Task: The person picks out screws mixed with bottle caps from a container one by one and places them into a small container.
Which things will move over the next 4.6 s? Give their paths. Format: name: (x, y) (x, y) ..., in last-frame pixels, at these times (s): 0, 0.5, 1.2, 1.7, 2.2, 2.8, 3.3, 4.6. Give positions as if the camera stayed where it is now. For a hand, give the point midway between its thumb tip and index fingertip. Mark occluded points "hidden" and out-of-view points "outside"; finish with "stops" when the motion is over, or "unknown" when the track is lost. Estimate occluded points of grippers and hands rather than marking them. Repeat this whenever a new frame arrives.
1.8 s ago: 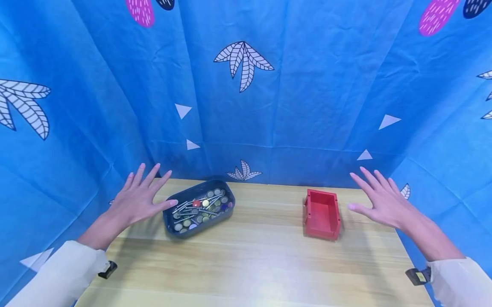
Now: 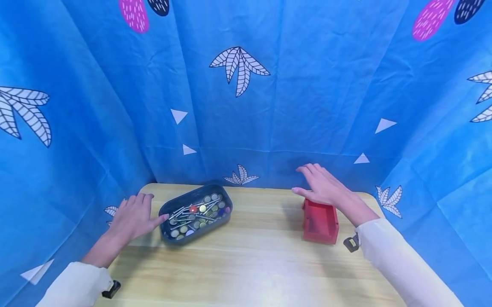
left hand: (156, 206) (153, 211) (155, 219) (156, 221) (158, 222) (159, 225) (158, 225) (162, 226)
right hand: (293, 181) (278, 182) (261, 185) (249, 187) (239, 191) (229, 204) (227, 204) (231, 207)

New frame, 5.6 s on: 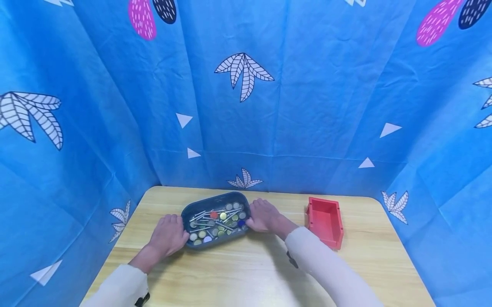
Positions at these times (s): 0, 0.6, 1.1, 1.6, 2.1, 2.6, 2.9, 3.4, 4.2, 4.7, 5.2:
dark gray plastic tray: (216, 220) (226, 221) (235, 222) (239, 223) (244, 223) (246, 224) stops
left hand: (178, 228) (187, 227) (196, 225) (200, 225) (204, 224) (207, 224) stops
right hand: (248, 217) (258, 222) (266, 224) (270, 227) (275, 230) (277, 231) (278, 233) (280, 233) (271, 223) (258, 226) (254, 233)

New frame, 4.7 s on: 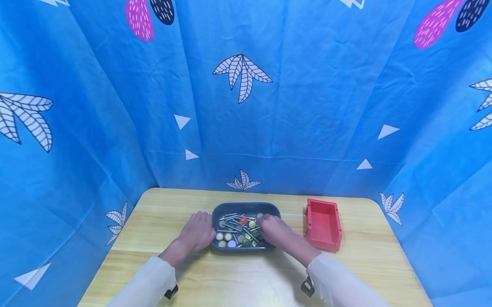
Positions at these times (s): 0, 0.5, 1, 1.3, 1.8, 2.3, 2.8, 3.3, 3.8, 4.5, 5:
long silver screw: hidden hidden hidden hidden hidden (252, 229) (259, 224) (264, 221) (273, 217) (289, 213) (307, 208)
right hand: (256, 228) (252, 235) (252, 239) (253, 239) (254, 235) (255, 231) (260, 224) (266, 221) (276, 220) (291, 216) (309, 213)

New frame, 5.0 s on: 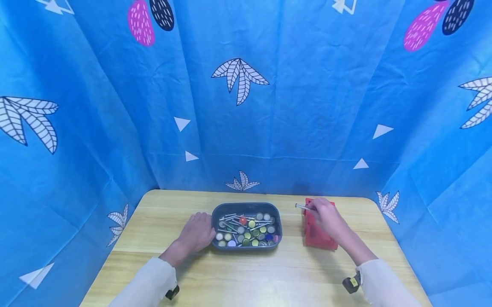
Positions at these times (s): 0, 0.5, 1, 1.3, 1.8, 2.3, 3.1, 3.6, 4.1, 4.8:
long silver screw: (304, 207) (314, 208) (319, 208) (318, 208) (316, 211) (315, 214) hidden hidden hidden hidden
right hand: (307, 212) (317, 212) (322, 211) (322, 211) (322, 213) (318, 215) (311, 220) (311, 220) (314, 214) (300, 208)

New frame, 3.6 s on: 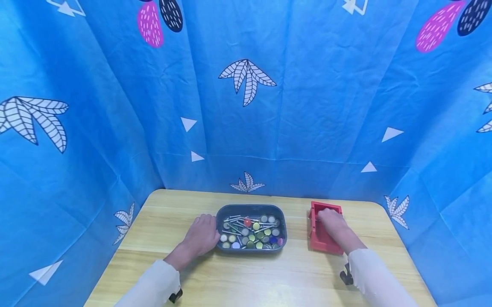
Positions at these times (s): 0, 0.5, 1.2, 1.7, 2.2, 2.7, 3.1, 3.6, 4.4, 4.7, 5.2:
right hand: (317, 223) (320, 217) (306, 211) (283, 214) (271, 222) (265, 228) (264, 229) (263, 228) (263, 232) (264, 230) (266, 227)

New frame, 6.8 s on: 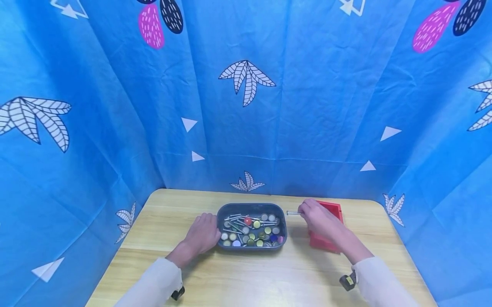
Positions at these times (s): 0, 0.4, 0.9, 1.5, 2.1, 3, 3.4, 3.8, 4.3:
long silver screw: (294, 213) (307, 215) (317, 215) (324, 216) (322, 218) (319, 224) stops
right hand: (298, 215) (309, 218) (322, 217) (327, 219) (326, 220) (322, 226) (321, 228) (321, 224) (318, 213)

